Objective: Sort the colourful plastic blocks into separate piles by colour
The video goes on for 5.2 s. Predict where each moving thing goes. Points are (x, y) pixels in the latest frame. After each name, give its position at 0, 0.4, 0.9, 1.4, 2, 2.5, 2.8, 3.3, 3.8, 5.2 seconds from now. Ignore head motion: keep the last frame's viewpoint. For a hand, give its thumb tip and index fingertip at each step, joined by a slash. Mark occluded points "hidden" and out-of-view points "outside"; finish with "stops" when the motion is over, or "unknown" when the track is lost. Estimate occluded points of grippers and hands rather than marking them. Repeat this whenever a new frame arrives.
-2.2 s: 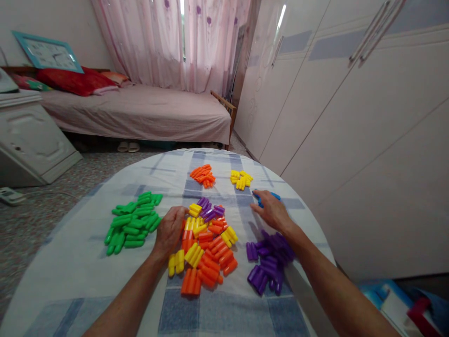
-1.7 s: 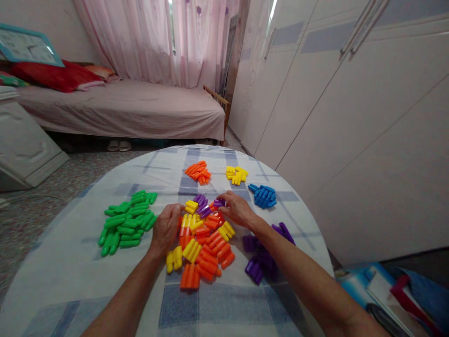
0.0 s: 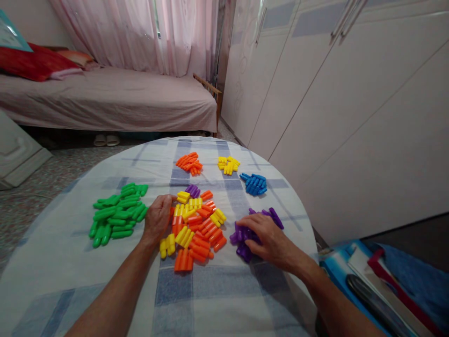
purple plastic block: (192, 191) (192, 191) (192, 191) (224, 188) (257, 222) hidden hidden hidden hidden hidden
orange plastic block: (206, 197) (206, 197) (206, 197) (206, 197) (206, 197) (206, 197) (206, 197) (213, 194) (180, 167) hidden
orange plastic block: (209, 207) (209, 207) (209, 207) (209, 207) (209, 207) (209, 207) (209, 207) (209, 207) (209, 207) (182, 176)
left hand: (170, 197)/(176, 200) (170, 197)/(176, 199) (170, 196)/(177, 200) (170, 197)/(176, 199) (170, 197)/(176, 199) (173, 201)/(176, 198) (199, 200)/(202, 195) (215, 199)/(215, 190) (184, 170)/(182, 168) (184, 180)/(184, 177)
right hand: (249, 240)/(236, 227) (227, 216)/(219, 204) (195, 196)/(186, 191) (225, 195)/(217, 183) (264, 234)/(252, 218) (245, 203)/(241, 194) (290, 193)/(286, 189) (280, 195)/(277, 194) (278, 195)/(276, 194) (259, 193)/(256, 192)

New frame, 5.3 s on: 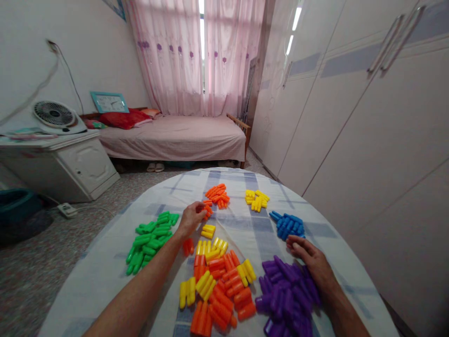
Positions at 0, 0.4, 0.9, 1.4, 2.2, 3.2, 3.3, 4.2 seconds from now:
orange plastic block: (188, 247) (188, 247) (188, 247) (189, 245) (207, 202) stops
orange plastic block: (201, 261) (201, 261) (201, 261) (201, 261) (201, 261) (201, 261) (204, 258) (211, 248)
left hand: (207, 211)/(208, 208) (220, 217)/(223, 212) (275, 275)/(272, 271) (189, 249)/(193, 240) (206, 207)/(205, 200) (198, 271)/(205, 264) (198, 267)/(206, 263) (212, 250)/(209, 245)
right hand: (293, 243)/(288, 239) (289, 245)/(284, 242) (283, 257)/(274, 252) (283, 251)/(277, 247) stops

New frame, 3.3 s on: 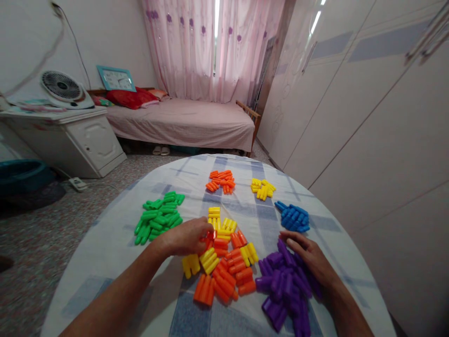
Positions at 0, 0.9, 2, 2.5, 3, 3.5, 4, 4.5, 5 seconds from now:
yellow plastic block: (229, 226) (229, 226) (234, 220) (254, 194) (265, 180) hidden hidden hidden hidden
yellow plastic block: (214, 213) (214, 213) (214, 213) (214, 213) (214, 213) (217, 210) (234, 203) (251, 187) (252, 190)
yellow plastic block: (215, 225) (215, 225) (215, 225) (215, 225) (215, 225) (215, 225) (215, 225) (215, 225) (217, 211)
orange plastic block: (209, 237) (216, 228) (217, 237) (217, 237) (217, 237) (217, 237) (217, 237) (217, 237) (215, 240)
left hand: (203, 244)/(211, 241) (216, 231)/(214, 226) (219, 212)/(220, 208) (218, 207)/(219, 209) (218, 207)/(220, 210) (211, 202)/(215, 202) stops
right hand: (286, 238)/(280, 234) (286, 238)/(280, 234) (235, 228)/(232, 217) (253, 202)/(251, 200) (266, 182)/(264, 181) (220, 214)/(218, 205) (233, 206)/(233, 200) (249, 191)/(247, 187) (214, 237)/(214, 223)

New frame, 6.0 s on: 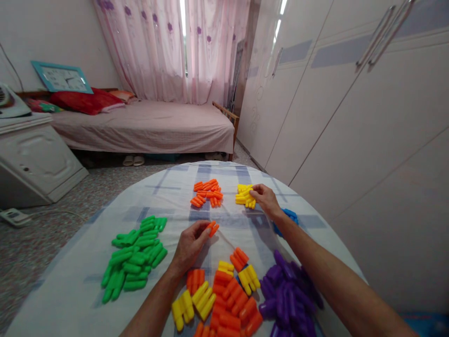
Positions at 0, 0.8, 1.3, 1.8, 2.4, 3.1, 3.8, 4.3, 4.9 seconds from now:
orange plastic block: (213, 227) (211, 231) (197, 198) hidden hidden hidden hidden hidden hidden
orange plastic block: (239, 259) (239, 259) (239, 259) (239, 259) (208, 216) hidden hidden hidden hidden
orange plastic block: (232, 291) (232, 291) (232, 291) (232, 291) (232, 291) (232, 291) (233, 299) (211, 221) hidden
left hand: (213, 229)/(214, 226) (211, 231)/(211, 226) (197, 199)/(200, 194) (232, 265)/(244, 255) (211, 217)/(213, 211) (235, 282)/(240, 264) (239, 319)/(239, 298) (213, 220)/(214, 216) (229, 237)/(233, 228)
right hand: (250, 192)/(250, 191) (311, 227)/(307, 222) (305, 230)/(300, 225) (304, 230)/(299, 224) (303, 226)/(301, 219) (291, 223)/(289, 215) stops

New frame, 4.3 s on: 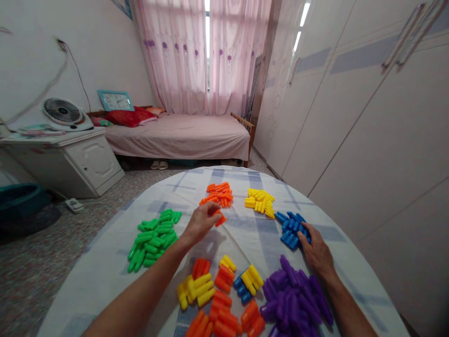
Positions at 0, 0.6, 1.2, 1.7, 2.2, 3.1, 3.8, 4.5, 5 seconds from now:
yellow plastic block: (252, 279) (252, 279) (238, 233) (212, 193) (205, 194) stops
bunch of blue plastic blocks: (243, 289) (243, 289) (243, 289) (243, 289) (243, 289) (244, 286) (293, 231) hidden hidden
yellow plastic block: hidden hidden hidden (270, 213) (270, 213) (270, 213) (270, 213) (269, 211) (266, 196)
left hand: (220, 216)/(222, 212) (233, 232)/(238, 225) (237, 232)/(238, 227) (210, 195)/(212, 189) (214, 241)/(217, 238) stops
right hand: (300, 232)/(300, 223) (300, 232)/(300, 223) (300, 232)/(301, 223) (300, 232)/(301, 223) (278, 243)/(272, 231) (252, 287)/(244, 275) (296, 224)/(293, 222) (268, 216)/(271, 210) (265, 197)/(271, 194)

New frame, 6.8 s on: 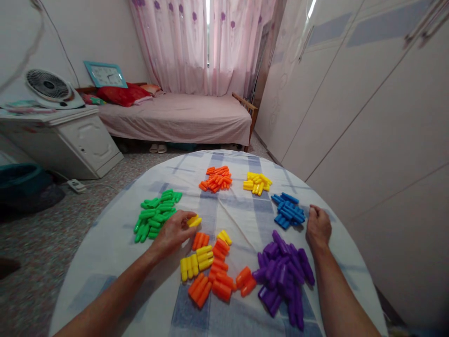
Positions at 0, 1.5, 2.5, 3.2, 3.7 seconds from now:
yellow plastic block: (194, 222) (230, 207) (248, 195) stops
orange plastic block: (221, 249) (221, 249) (221, 249) (220, 248) (214, 217)
left hand: (197, 225)/(196, 217) (203, 215)/(204, 210) (215, 239)/(221, 235) (215, 250)/(221, 238) (214, 216)/(213, 213)
right hand: (312, 210)/(309, 206) (235, 212)/(231, 208) (313, 224)/(310, 217) (308, 215)/(312, 208) (308, 215)/(309, 209)

